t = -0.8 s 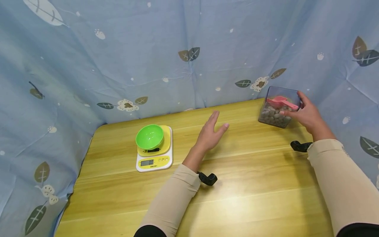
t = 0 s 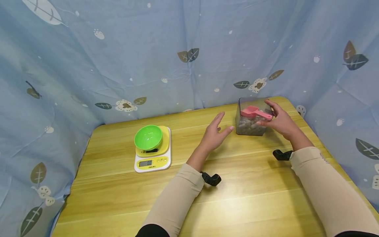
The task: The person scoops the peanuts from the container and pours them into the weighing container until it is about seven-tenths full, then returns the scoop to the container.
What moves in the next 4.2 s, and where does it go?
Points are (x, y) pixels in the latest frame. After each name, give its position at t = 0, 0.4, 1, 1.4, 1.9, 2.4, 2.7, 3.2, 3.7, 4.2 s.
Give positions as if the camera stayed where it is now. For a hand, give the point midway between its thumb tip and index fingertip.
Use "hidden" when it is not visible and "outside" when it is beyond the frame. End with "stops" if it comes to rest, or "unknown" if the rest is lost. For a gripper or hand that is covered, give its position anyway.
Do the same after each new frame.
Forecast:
clear gray peanut container: (253, 118) (239, 123) (228, 128) (218, 132) (208, 137) stops
pink plastic scoop: (255, 113) (240, 118) (229, 123) (218, 129) (209, 134) (207, 133) (207, 132) (207, 132) (210, 126) (212, 127)
left hand: (228, 118) (226, 119) (215, 122) (203, 124) (194, 129) stops
right hand: (260, 110) (245, 116) (234, 121) (224, 124) (216, 128) (209, 130) (209, 135) (212, 135) (216, 128) (217, 124)

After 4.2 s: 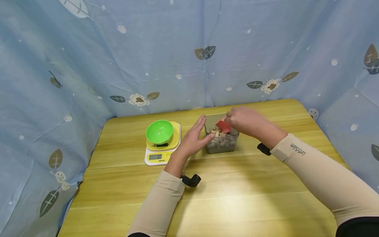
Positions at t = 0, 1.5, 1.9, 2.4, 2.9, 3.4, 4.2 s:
pink plastic scoop: (224, 125) (220, 128) (220, 126) (222, 125) (226, 125) (226, 124) (209, 116)
small scoopful of peanuts: hidden hidden hidden (213, 129) (217, 127) (218, 126) (202, 118)
right hand: (230, 122) (223, 130) (221, 126) (225, 125) (232, 124) (232, 123) (215, 116)

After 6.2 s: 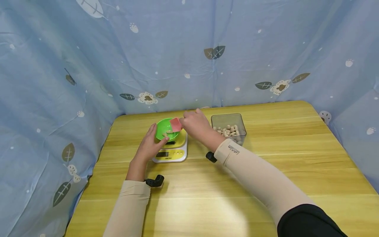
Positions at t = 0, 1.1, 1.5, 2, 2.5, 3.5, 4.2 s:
pink plastic scoop: (176, 124) (214, 112) (234, 113) (236, 120) (234, 127) (228, 128) (229, 128)
left hand: (160, 131) (181, 118) (202, 118) (216, 123) unknown
right hand: (180, 125) (218, 113) (239, 114) (242, 121) (241, 125) (233, 128) (234, 128)

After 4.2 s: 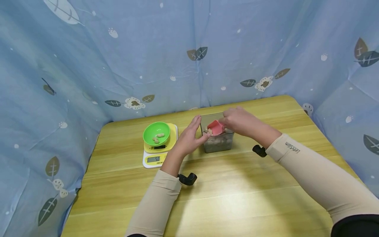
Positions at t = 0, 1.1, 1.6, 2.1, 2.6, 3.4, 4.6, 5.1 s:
right hand: (222, 127) (219, 129) (217, 129) (219, 124) (214, 128) (219, 123) (221, 124) (223, 122)

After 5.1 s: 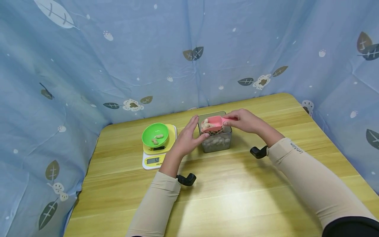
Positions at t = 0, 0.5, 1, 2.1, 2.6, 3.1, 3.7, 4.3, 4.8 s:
pink plastic scoop: (216, 123) (213, 117) (195, 117) (163, 129) (161, 130) (163, 129) (184, 117) (217, 116) (220, 125)
larger scoopful of peanuts: (207, 124) (205, 118) (188, 119) (158, 133) (158, 135) stops
left hand: (202, 124) (197, 122) (174, 122) (146, 136) unknown
right hand: (221, 122) (219, 115) (200, 115) (165, 128) (166, 128) (167, 128) (189, 115) (223, 115) (225, 123)

